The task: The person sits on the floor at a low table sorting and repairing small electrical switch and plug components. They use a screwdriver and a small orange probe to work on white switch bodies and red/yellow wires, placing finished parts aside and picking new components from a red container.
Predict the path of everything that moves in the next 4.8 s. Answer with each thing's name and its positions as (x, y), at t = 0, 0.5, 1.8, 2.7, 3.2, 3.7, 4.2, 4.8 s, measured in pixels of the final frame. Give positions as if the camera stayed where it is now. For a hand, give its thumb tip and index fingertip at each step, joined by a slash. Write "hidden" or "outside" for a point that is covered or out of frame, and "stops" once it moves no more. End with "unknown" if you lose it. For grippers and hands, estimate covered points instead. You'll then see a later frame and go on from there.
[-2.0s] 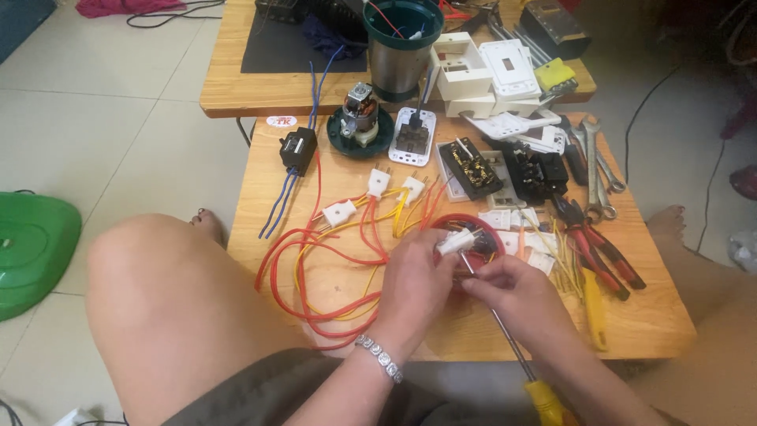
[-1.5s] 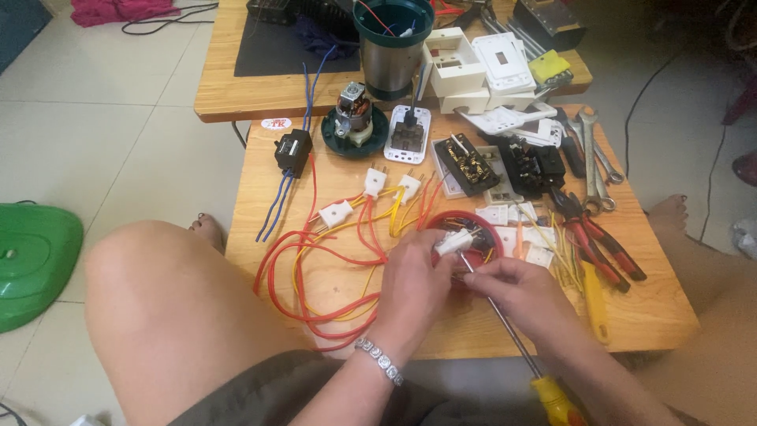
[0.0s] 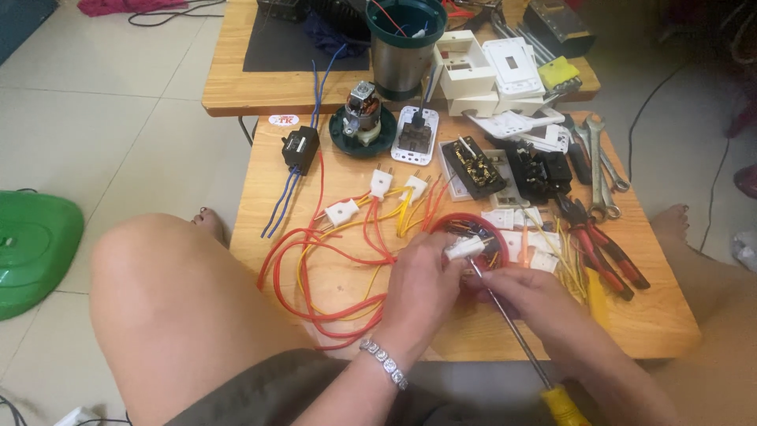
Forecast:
white two-pin plug with red wire: (465, 248) (466, 249) (470, 249) (477, 254) (483, 258) (482, 260) (482, 259) (466, 238)
long yellow-handled screwdriver: (530, 355) (529, 356) (536, 361) (541, 361) (549, 366) (548, 366) (547, 368) (551, 356)
left hand: (456, 264)/(458, 246) (458, 266)/(455, 245) (462, 266)/(457, 240) (469, 269)/(466, 245) (470, 274)/(477, 246) (470, 275)/(475, 249) (472, 274)/(475, 249) (461, 258)/(456, 236)
right hand: (489, 278)/(469, 288) (482, 279)/(473, 291) (481, 283)/(477, 286) (491, 283)/(483, 285) (496, 282)/(483, 301) (491, 288)/(481, 290) (494, 284)/(482, 285) (492, 276)/(493, 269)

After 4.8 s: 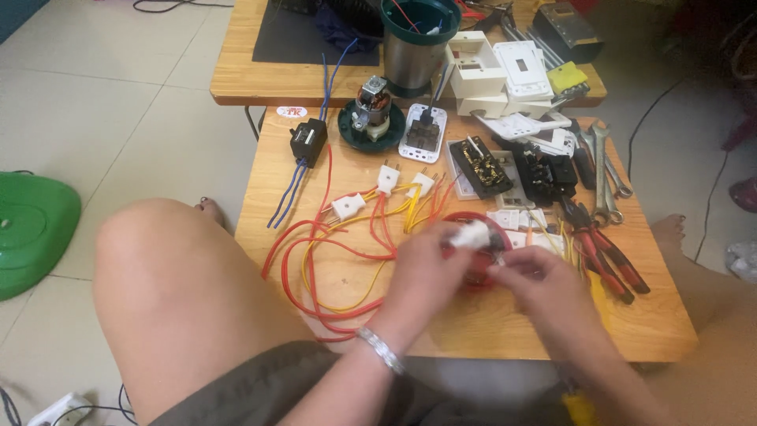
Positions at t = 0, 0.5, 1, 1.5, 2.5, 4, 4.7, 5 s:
white two-pin plug with red wire: (471, 235) (457, 224) (460, 218) (449, 209) (466, 216) (462, 215) (446, 207) (445, 205)
long yellow-handled screwdriver: (554, 354) (579, 354) stops
left hand: (465, 255)/(460, 233) (453, 243)/(439, 215) (464, 235)/(454, 212) (439, 221)/(438, 202) (465, 241)/(455, 191) (471, 235)/(455, 208) (444, 217)/(441, 205) (441, 216)/(436, 203)
right hand: (495, 274)/(496, 267) (550, 274)/(563, 265) (457, 231)/(458, 221) (522, 202)/(528, 194) (482, 213)/(472, 193) (482, 208)/(472, 205) (570, 247)/(574, 243) (554, 257)/(561, 260)

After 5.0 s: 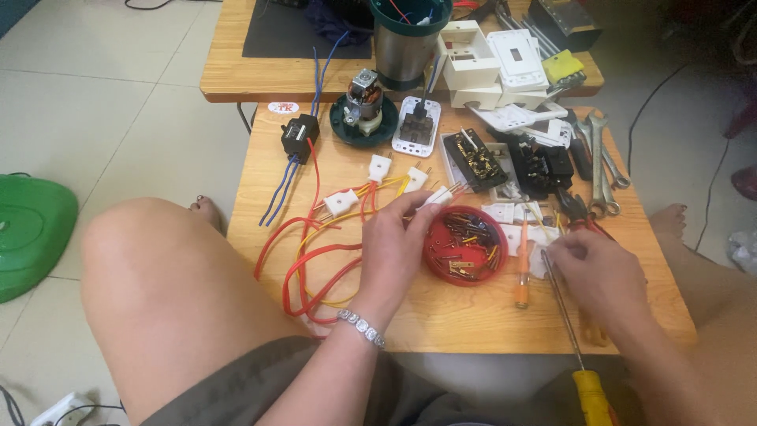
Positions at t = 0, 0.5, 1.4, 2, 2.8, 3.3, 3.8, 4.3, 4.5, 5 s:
white two-pin plug with red wire: (439, 198) (455, 229) (449, 215) (441, 210) (440, 213) (442, 214) (439, 213) (441, 212) (431, 208) (443, 215)
long yellow-handled screwdriver: (575, 343) (575, 343) (575, 343) (575, 343) (575, 343) (569, 342) (585, 252) (568, 245) (566, 253) (566, 253)
white plug cover half: hidden hidden (451, 211) (482, 217) (515, 215) stops
left hand: (435, 209)/(430, 196) (440, 224)/(447, 231) (457, 230)/(454, 207) (430, 204)/(437, 207) (434, 214)/(431, 211) (435, 217)/(434, 212) (439, 230)/(431, 200) (438, 231)/(432, 203) (431, 226)/(425, 201) (444, 216)/(448, 199)
right hand: (551, 249)/(558, 253) (489, 252)/(489, 242) (464, 200)/(460, 211) (495, 218)/(498, 201) (537, 206)/(544, 196) (550, 298)/(557, 315) (579, 199)/(577, 211) (565, 208)/(595, 192) (551, 201)/(556, 188) (506, 250)/(531, 246)

